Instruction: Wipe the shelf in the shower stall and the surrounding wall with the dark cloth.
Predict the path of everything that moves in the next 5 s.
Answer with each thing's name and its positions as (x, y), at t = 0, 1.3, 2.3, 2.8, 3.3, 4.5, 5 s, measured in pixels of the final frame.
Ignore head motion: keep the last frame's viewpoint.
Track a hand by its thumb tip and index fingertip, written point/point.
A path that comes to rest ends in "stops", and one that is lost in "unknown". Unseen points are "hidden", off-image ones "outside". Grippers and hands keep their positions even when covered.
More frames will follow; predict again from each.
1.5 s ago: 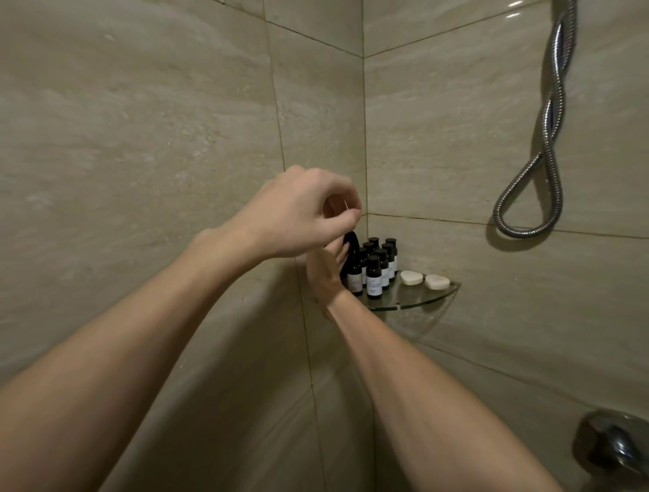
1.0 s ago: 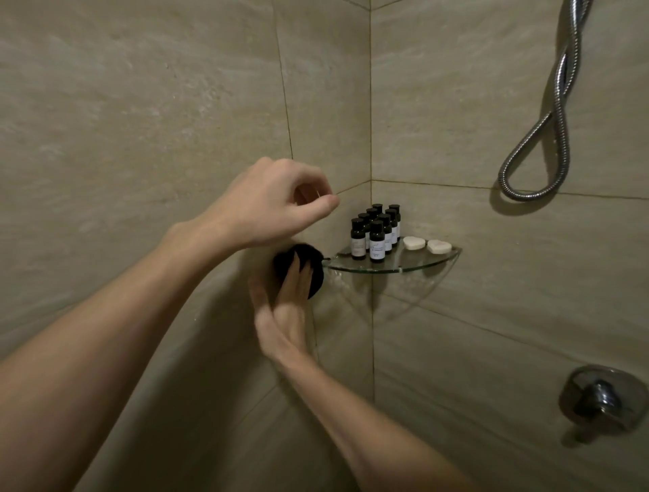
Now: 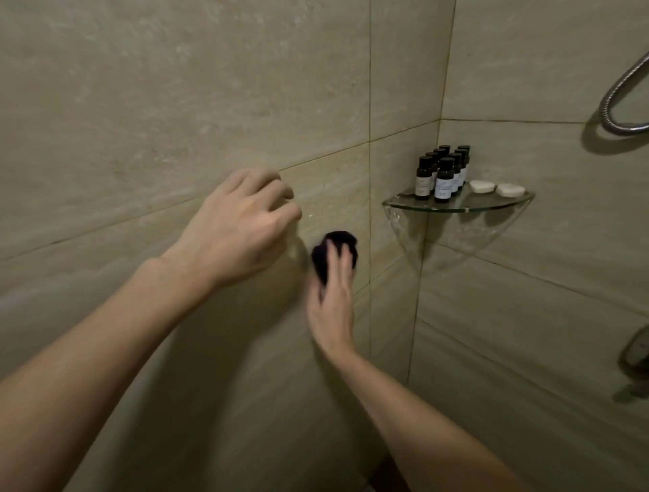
dark cloth: (335, 254) (461, 217) (466, 202) (450, 220) (514, 186) (478, 203) (473, 203)
left hand: (280, 221)/(282, 211) (420, 206)/(412, 212) (414, 222)/(408, 224) (420, 213)/(418, 216) (427, 197)/(433, 201) (428, 185)/(433, 183) (457, 160)/(456, 144)
right hand: (316, 275)/(330, 241) (504, 217)/(466, 211) (500, 190)/(462, 176) (498, 219)/(453, 215) (508, 200)/(508, 181) (489, 221)/(478, 203) (486, 215)/(475, 202)

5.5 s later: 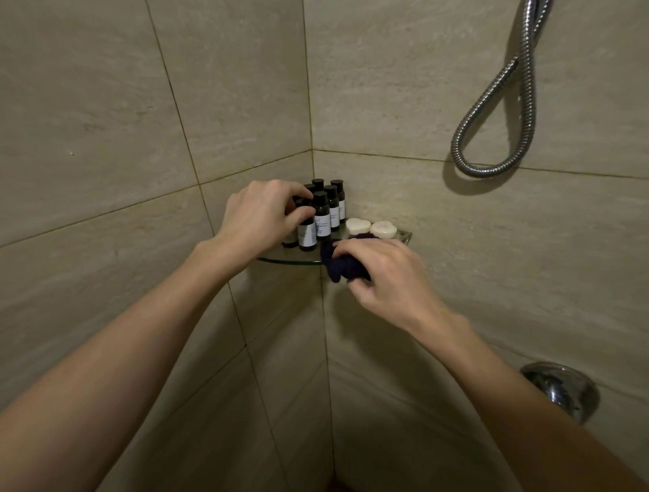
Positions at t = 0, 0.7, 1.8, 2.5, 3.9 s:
dark cloth: (347, 262) (529, 200) (381, 338) (463, 331) (438, 188)
left hand: (315, 200)/(312, 185) (380, 186)/(381, 188) (299, 367)/(299, 348) (278, 378)/(295, 341) (235, 245)/(230, 247)
right hand: (354, 277)/(337, 255) (498, 242)/(506, 194) (398, 368)/(374, 350) (471, 361)/(442, 329) (462, 213)/(430, 190)

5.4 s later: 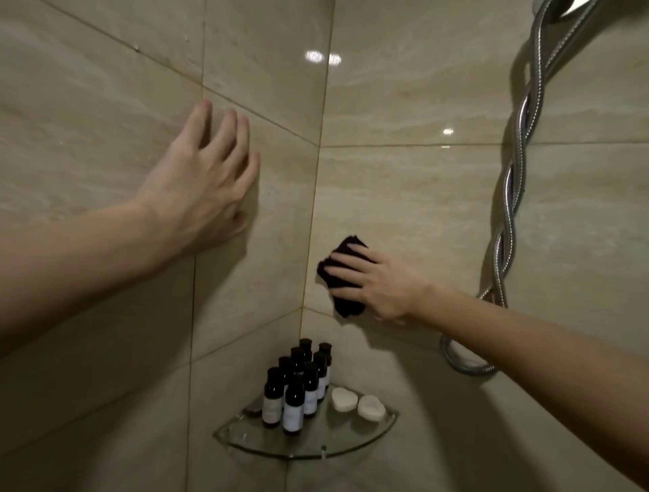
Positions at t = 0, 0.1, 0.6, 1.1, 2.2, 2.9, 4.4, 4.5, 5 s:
dark cloth: (344, 276) (360, 295) (343, 312) (484, 420) outside outside outside outside outside
left hand: (259, 208)/(267, 131) (259, 210)/(266, 134) (254, 259)/(257, 180) (367, 308)/(357, 259) (455, 350)/(392, 288) outside outside outside outside
right hand: (363, 307)/(336, 289) (378, 325)/(350, 311) (357, 337)/(331, 331) (515, 459)/(488, 441) outside outside outside outside outside

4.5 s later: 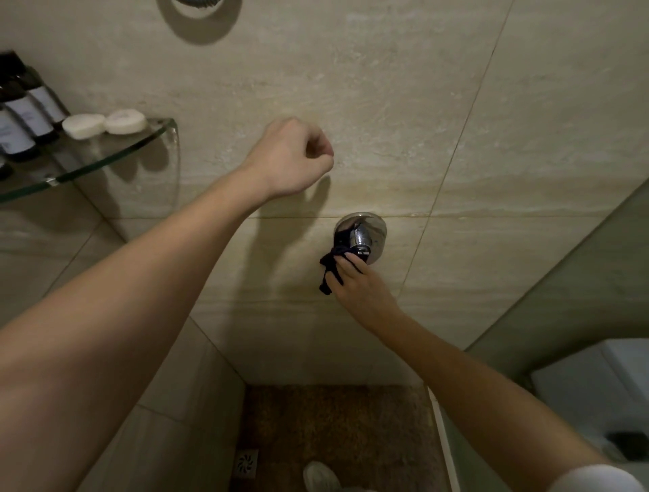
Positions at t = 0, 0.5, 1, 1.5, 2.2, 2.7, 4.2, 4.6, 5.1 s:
dark cloth: (340, 266) (355, 241) (342, 277) (297, 213) (136, 180) (58, 165) hidden hidden hidden
left hand: (328, 156)/(329, 159) (331, 155)/(334, 157) (324, 156)/(328, 158) (283, 146)/(287, 146) outside unknown
right hand: (348, 289)/(337, 271) (371, 251)/(359, 238) (351, 289)/(351, 272) (308, 216)/(315, 199) (137, 186)/(124, 174) (50, 141)/(35, 130) unknown

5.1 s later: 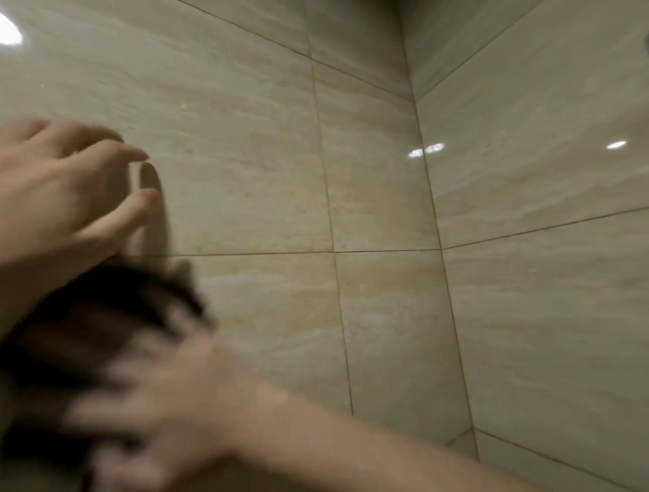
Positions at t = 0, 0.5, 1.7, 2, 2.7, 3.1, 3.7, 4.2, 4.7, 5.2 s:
dark cloth: (352, 240) (426, 229) (559, 371) (580, 330) outside outside outside outside outside outside

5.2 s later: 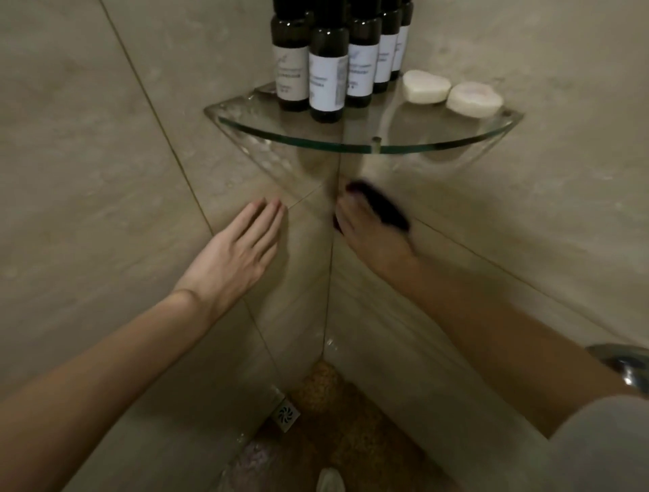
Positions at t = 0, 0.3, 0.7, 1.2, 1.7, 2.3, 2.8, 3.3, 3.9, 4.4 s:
dark cloth: (375, 206) (364, 288) (325, 243) (293, 298) (247, 246) (207, 244) (195, 332) outside hidden hidden
left hand: (254, 257)/(287, 222) (256, 278)/(268, 249) (248, 261)/(264, 235) (177, 237)/(214, 179) (158, 265)/(182, 192) (102, 296)/(136, 234) (8, 388)/(21, 316) outside unknown
right hand: (368, 235)/(358, 213) (350, 296)/(343, 289) (315, 221)/(320, 235) (310, 272)/(294, 283) (233, 269)/(254, 238) (190, 234)/(210, 221) (178, 329)/(205, 306) (70, 414)/(34, 411) unknown

